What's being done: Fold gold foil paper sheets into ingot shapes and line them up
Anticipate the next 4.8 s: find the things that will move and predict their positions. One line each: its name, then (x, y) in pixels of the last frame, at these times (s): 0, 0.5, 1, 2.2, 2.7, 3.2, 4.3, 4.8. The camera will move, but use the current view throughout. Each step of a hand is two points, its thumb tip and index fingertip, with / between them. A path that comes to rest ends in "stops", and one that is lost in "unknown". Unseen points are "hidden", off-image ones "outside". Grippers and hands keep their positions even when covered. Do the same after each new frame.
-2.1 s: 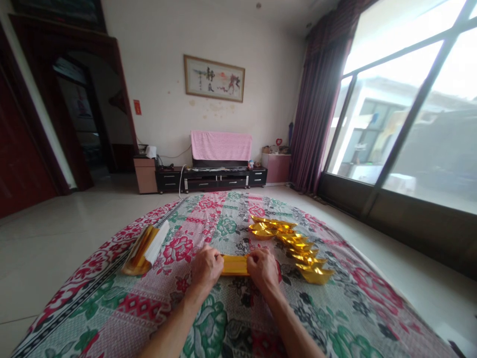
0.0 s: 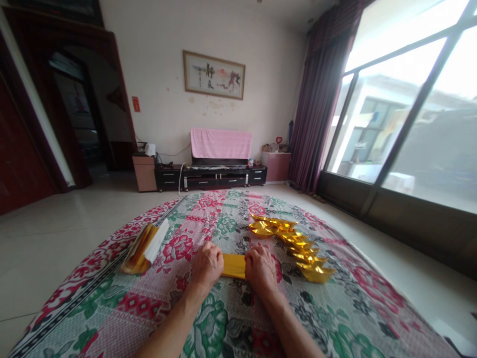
left hand: (218, 253)/(221, 257) (226, 260)/(221, 259) (231, 268)/(222, 261) (234, 270)/(223, 260) (227, 271)/(221, 260) (214, 272)/(218, 257) (238, 269)/(234, 256) (223, 274)/(223, 258)
right hand: (251, 256)/(247, 261) (244, 266)/(246, 262) (240, 272)/(246, 261) (247, 275)/(246, 264) stops

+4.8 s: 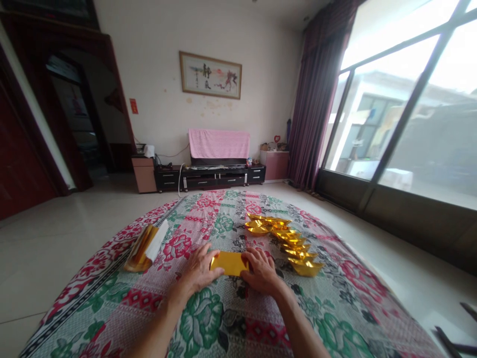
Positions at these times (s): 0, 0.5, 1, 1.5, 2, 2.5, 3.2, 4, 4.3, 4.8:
gold foil paper sheet: (230, 264) (229, 263) (229, 265) (228, 263) (227, 260) (228, 272) (233, 253) (236, 262) stops
left hand: (219, 270)/(220, 255) (203, 266)/(215, 257) (215, 265)/(221, 256) (216, 262)/(216, 239) (217, 252)/(214, 236) (217, 258)/(219, 239) (212, 253)/(214, 239) (223, 268)/(233, 270) (220, 268)/(229, 272) (222, 266)/(227, 269)
right hand: (244, 272)/(241, 260) (244, 272)/(241, 258) (243, 263)/(241, 255) (247, 263)/(240, 248) (238, 259)/(237, 244) (234, 264)/(230, 252) (248, 248)/(250, 238) (254, 255)/(251, 242) (253, 261)/(247, 245) (249, 263)/(245, 270)

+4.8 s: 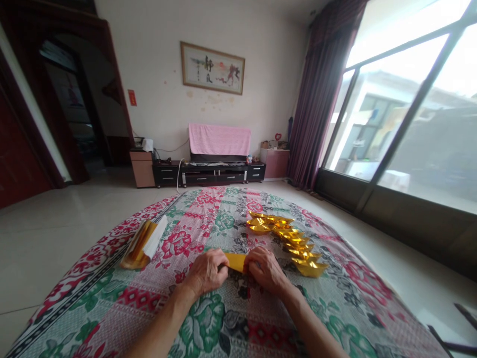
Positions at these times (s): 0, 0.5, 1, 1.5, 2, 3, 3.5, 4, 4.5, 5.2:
left hand: (224, 265)/(229, 268) (226, 257)/(233, 249) (226, 255)/(228, 257) (223, 256)/(228, 260) (225, 254)/(230, 258) (224, 255)/(228, 259) (221, 255)/(227, 250) (220, 255)/(225, 245) (220, 256)/(225, 249) (220, 258)/(225, 251)
right hand: (252, 262)/(248, 269) (251, 257)/(250, 262) stops

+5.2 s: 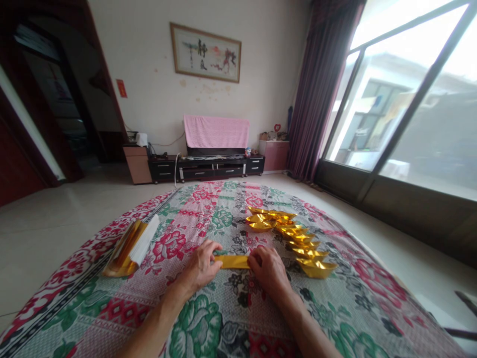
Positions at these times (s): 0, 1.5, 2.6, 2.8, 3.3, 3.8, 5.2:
left hand: (217, 261)/(222, 252) (219, 262)/(227, 265) (220, 264)/(235, 261) (221, 264)/(234, 261) (222, 263)/(234, 262) (221, 263)/(234, 263) (222, 263)/(234, 258)
right hand: (253, 255)/(253, 261) (252, 256)/(253, 260) (247, 261)/(253, 264) stops

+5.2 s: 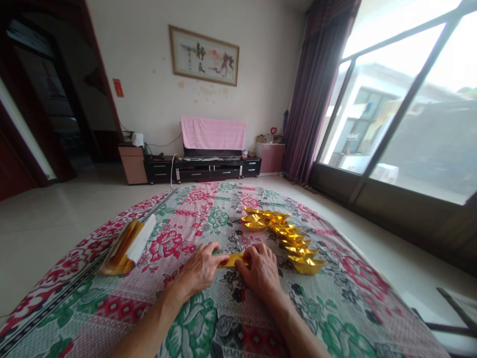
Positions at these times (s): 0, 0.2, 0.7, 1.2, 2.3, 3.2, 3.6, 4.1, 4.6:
gold foil paper sheet: (233, 260) (234, 260) (231, 260) (225, 260) (225, 259) (222, 260) (225, 262) (225, 257) (229, 251)
left hand: (217, 261)/(229, 257) (217, 261)/(230, 257) (217, 261)/(230, 257) (216, 261)/(229, 256) (221, 259)/(221, 260) (207, 266)/(221, 258) (205, 265)/(221, 256) (214, 260)/(221, 244) (221, 260)/(228, 259)
right hand: (242, 260)/(246, 260) (249, 260)/(246, 259) (245, 254)/(236, 253) (232, 260)/(233, 261) (232, 259)/(231, 263) (233, 260)/(230, 251) (236, 262)/(234, 257) (236, 255)/(234, 257) (233, 257)/(230, 259)

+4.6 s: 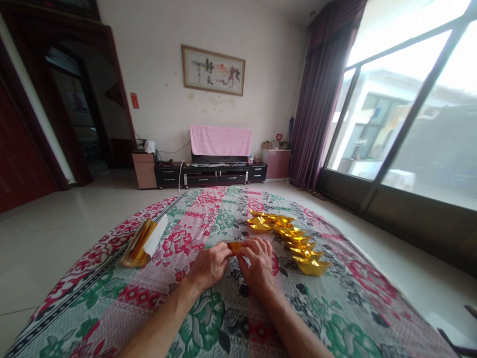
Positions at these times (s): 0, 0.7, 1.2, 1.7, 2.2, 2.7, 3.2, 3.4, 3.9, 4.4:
gold foil paper sheet: (236, 249) (235, 253) (237, 253) (239, 252) (237, 252) (237, 253) (236, 253) (236, 252) (241, 280) (239, 293)
left hand: (228, 257)/(235, 257) (227, 261)/(229, 267) (230, 259)/(233, 263) (228, 253)/(228, 259) (222, 253)/(226, 255) (221, 254)/(224, 254) (219, 254)/(225, 254) (217, 254)/(224, 256) (224, 255)/(231, 260) (234, 258)/(238, 265)
right hand: (239, 254)/(237, 256) (242, 265)/(240, 263) (244, 263)/(244, 267) (253, 256)/(253, 265) (252, 257)/(253, 263) (251, 257)/(254, 265) (252, 257)/(254, 265) (252, 255)/(254, 264) (243, 256)/(240, 239) (241, 262)/(232, 254)

